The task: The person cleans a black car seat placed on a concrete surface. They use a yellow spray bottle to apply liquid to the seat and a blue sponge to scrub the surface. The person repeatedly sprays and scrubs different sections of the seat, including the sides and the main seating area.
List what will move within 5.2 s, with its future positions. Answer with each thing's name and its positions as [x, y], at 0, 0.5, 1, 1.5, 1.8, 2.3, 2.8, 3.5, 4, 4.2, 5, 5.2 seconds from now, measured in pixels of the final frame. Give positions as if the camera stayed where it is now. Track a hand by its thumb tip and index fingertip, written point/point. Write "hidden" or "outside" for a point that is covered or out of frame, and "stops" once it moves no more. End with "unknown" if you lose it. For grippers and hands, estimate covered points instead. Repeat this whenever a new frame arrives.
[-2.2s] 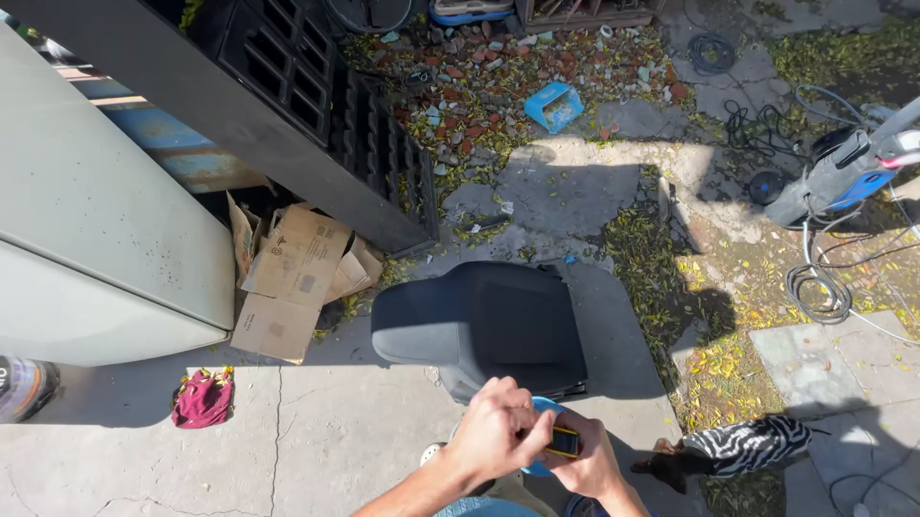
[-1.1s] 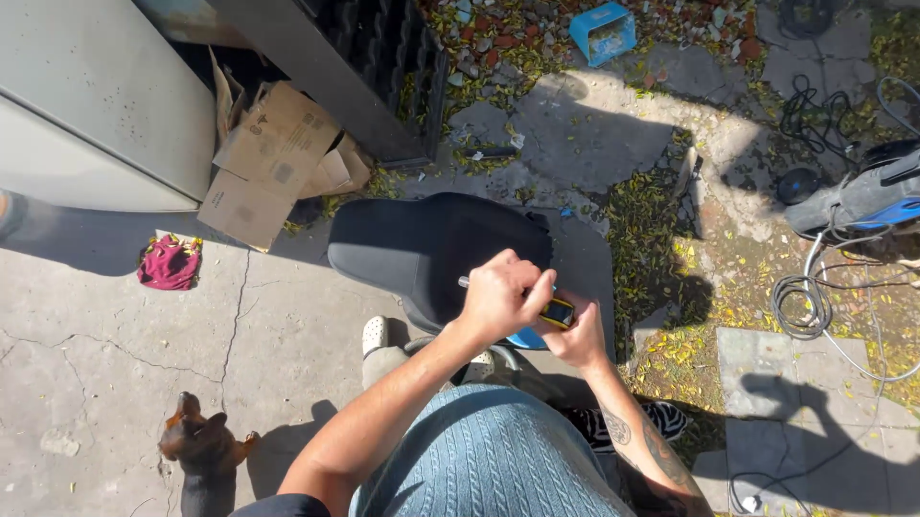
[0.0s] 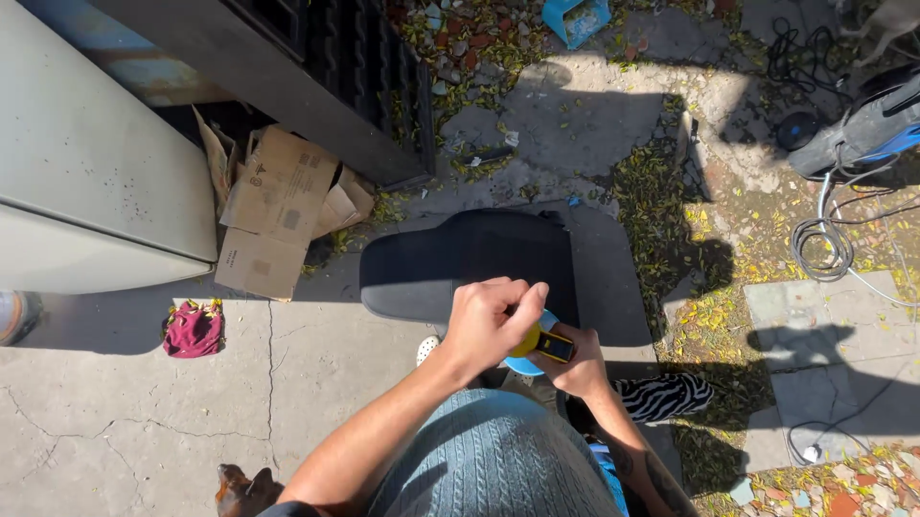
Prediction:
yellow and blue pump spray bottle: [535, 343] [540, 334] [533, 324] [535, 323] [530, 319] [545, 323] [533, 324] [555, 310] [527, 320] [511, 330] [394, 405] [360, 404]
left hand: [542, 292]/[516, 326] [559, 285]/[535, 315] [518, 266]/[511, 316] [532, 265]/[510, 316] [517, 256]/[500, 312] [548, 285]/[525, 318] [505, 281]/[505, 329] [551, 277]/[528, 317] [501, 280]/[488, 329] [506, 287]/[476, 323] [418, 369]/[379, 377] [367, 363]/[328, 385]
right hand: [526, 354]/[548, 356] [525, 342]/[552, 347] [520, 343]/[551, 342] [525, 342]/[553, 337] [520, 337]/[548, 332] [522, 343]/[552, 336] [520, 348]/[547, 345] [528, 336]/[560, 330] [518, 351]/[547, 343] [499, 354]/[528, 353] [376, 407]/[401, 423] [341, 415]/[364, 431]

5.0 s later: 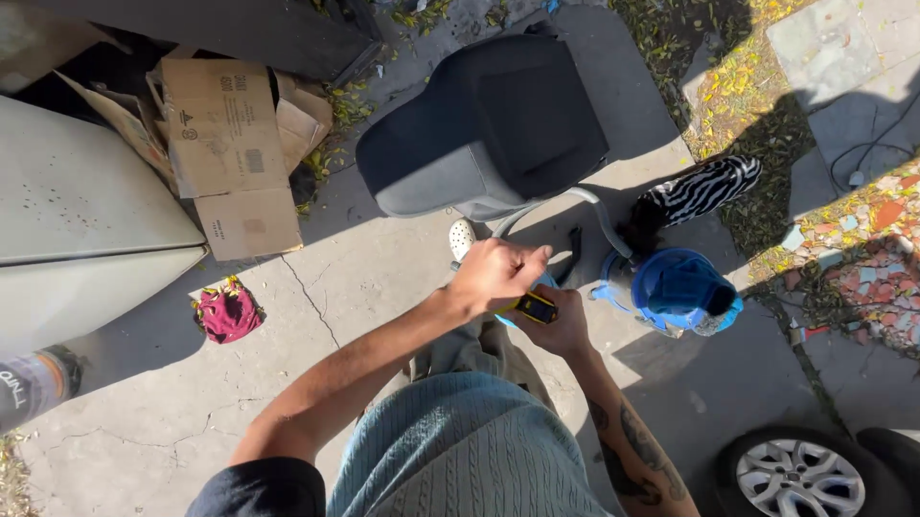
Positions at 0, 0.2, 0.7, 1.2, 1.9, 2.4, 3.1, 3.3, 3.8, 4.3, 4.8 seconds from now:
yellow and blue pump spray bottle: [528, 302] [490, 316] [429, 295] [399, 302] [396, 303] [345, 289] [264, 273] [248, 242] [208, 214] [183, 149] [198, 89]
left hand: [546, 254]/[505, 281] [488, 273]/[457, 312] [324, 293]/[332, 302] [274, 311]/[274, 326] [278, 330]/[274, 343] [345, 310]/[347, 315] [267, 287]/[270, 301] [251, 256]/[257, 269] [212, 215]/[197, 237] [184, 145]/[165, 167] [205, 79]/[181, 98]
right hand: [503, 311]/[533, 315] [469, 335]/[497, 338] [445, 294]/[434, 299] [420, 300]/[410, 307] [417, 306]/[404, 311] [354, 303]/[350, 291] [384, 295]/[384, 293] [378, 286]/[379, 284] [373, 250]/[380, 246] [379, 242]/[387, 240] [380, 243]/[389, 241]

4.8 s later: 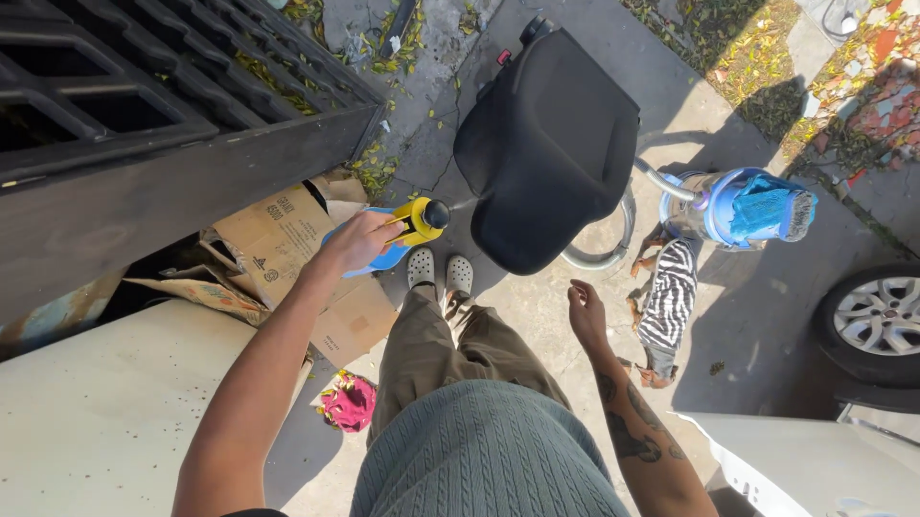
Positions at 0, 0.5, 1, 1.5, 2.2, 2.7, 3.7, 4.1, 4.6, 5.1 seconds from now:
yellow and blue pump spray bottle: [397, 231] [405, 171] [388, 218] [412, 290] [479, 336] [529, 353] [632, 297] [629, 284] [615, 279] [620, 248]
left hand: [398, 218]/[386, 248] [414, 152]/[404, 186] [390, 203]/[382, 232] [423, 294]/[406, 323] [486, 352]/[500, 364] [544, 370]/[555, 382] [654, 301]/[660, 317] [645, 292]/[657, 296] [630, 292]/[643, 294] [636, 254]/[653, 262]
right hand: [570, 288]/[570, 281] [568, 305]/[570, 298] [569, 305]/[571, 298] [565, 276]/[574, 255] [623, 218]/[618, 196] [637, 225]/[626, 193] [668, 183]/[651, 150] [662, 174]/[644, 139] stops

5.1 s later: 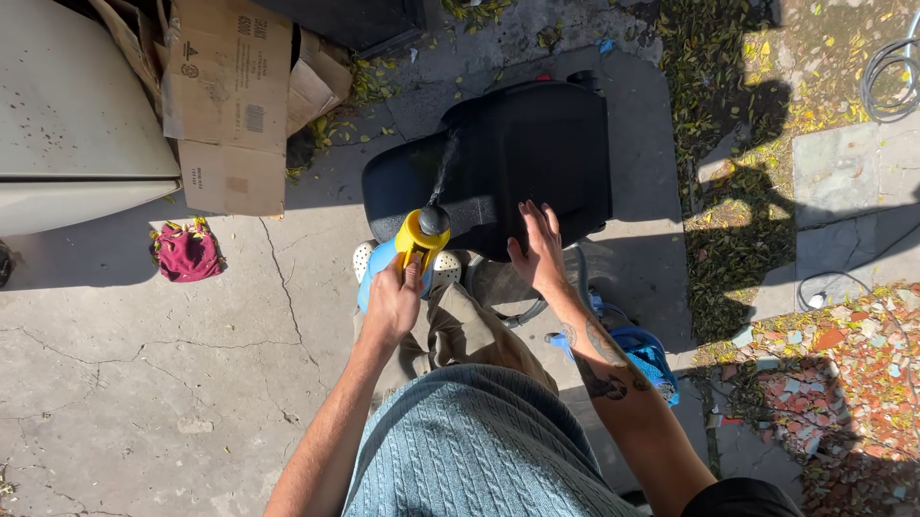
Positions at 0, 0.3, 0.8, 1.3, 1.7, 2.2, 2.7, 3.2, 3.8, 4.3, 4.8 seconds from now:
yellow and blue pump spray bottle: [410, 250] [410, 262] [352, 278] [317, 304] [321, 271] [414, 252] [534, 263] [542, 223] [528, 243] stops
blue scrub brush with black bristles: [643, 395] [643, 395] [643, 395] [643, 395] [643, 395] [643, 395] [643, 395] [643, 395] [626, 301] [453, 176] [380, 95]
left hand: [412, 261]/[424, 279] [416, 273]/[422, 295] [344, 288]/[361, 305] [315, 317]/[320, 340] [310, 284]/[316, 307] [418, 276]/[407, 273] [529, 280]/[519, 278] [529, 239]/[525, 228] [568, 285]/[582, 270] [463, 185]/[470, 159] [386, 113]/[384, 91]
right hand: [509, 240]/[519, 204] [509, 241]/[519, 202] [509, 240]/[517, 203] [504, 254]/[517, 220] [482, 273]/[503, 240] [517, 268]/[537, 238] [556, 284]/[578, 273] [622, 296]/[635, 292] [614, 294]/[645, 303] [500, 180]/[498, 158] [468, 177]/[474, 157]

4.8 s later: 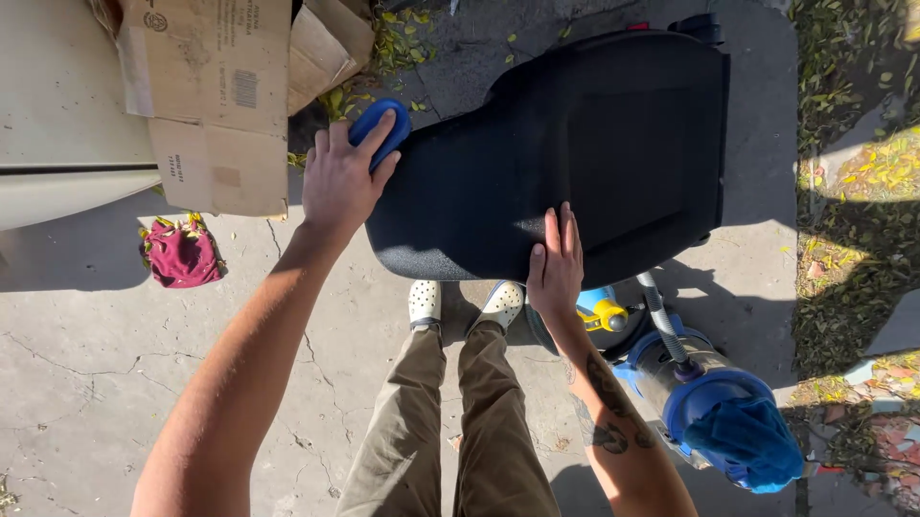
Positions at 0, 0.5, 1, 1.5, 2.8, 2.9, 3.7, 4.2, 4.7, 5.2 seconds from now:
blue scrub brush with black bristles: [378, 132] [521, 73] [484, 60] [514, 64] [457, 110] [512, 73] [372, 209] [372, 242] [380, 236] [363, 211]
left hand: [395, 151]/[389, 112] [515, 108]/[530, 66] [494, 93]/[505, 62] [519, 100]/[538, 71] [453, 143]/[470, 115] [513, 114]/[534, 76] [378, 225]/[371, 192] [377, 260]/[369, 232] [407, 251]/[379, 227] [399, 219]/[371, 198]
right hand: [540, 245]/[549, 209] [507, 270]/[539, 222] [508, 272]/[556, 214] [513, 280]/[562, 223] [530, 289]/[568, 256] [537, 271]/[558, 231] [532, 294]/[588, 235] [536, 297]/[573, 235] [540, 268]/[562, 203] [546, 262]/[565, 194]

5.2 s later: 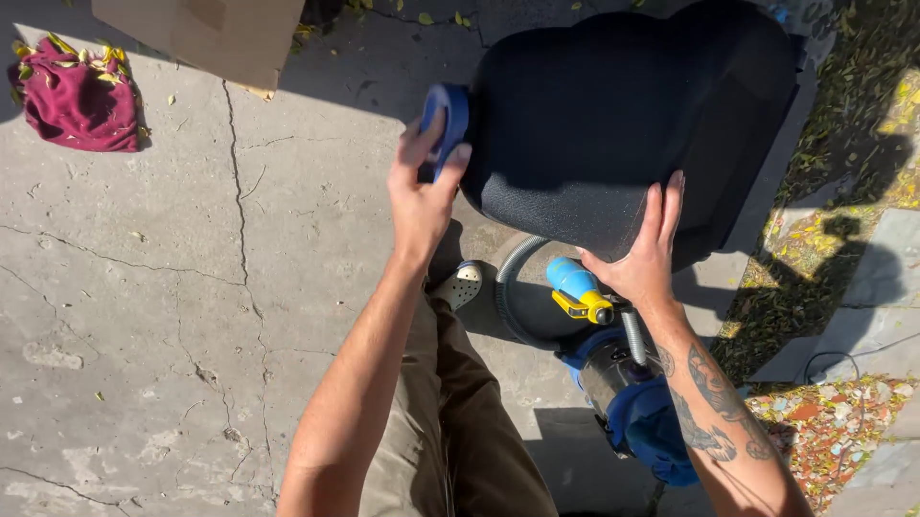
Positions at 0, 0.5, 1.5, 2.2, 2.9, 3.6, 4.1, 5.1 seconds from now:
blue scrub brush with black bristles: [446, 129] [446, 82] [460, 70] [489, 215] [554, 245] [452, 189] [445, 160] [605, 147]
left hand: [470, 154]/[440, 113] [464, 104]/[448, 60] [492, 96]/[465, 47] [516, 221]/[471, 214] [554, 243]/[528, 232] [499, 189]/[462, 164] [478, 178]/[463, 136] [608, 179]/[636, 134]
right hand: [583, 249]/[654, 185] [591, 248]/[664, 188] [591, 258]/[662, 192] [613, 266]/[659, 183] [614, 273]/[673, 193] [617, 260]/[664, 197] [617, 252]/[640, 193] [675, 238]/[621, 231]

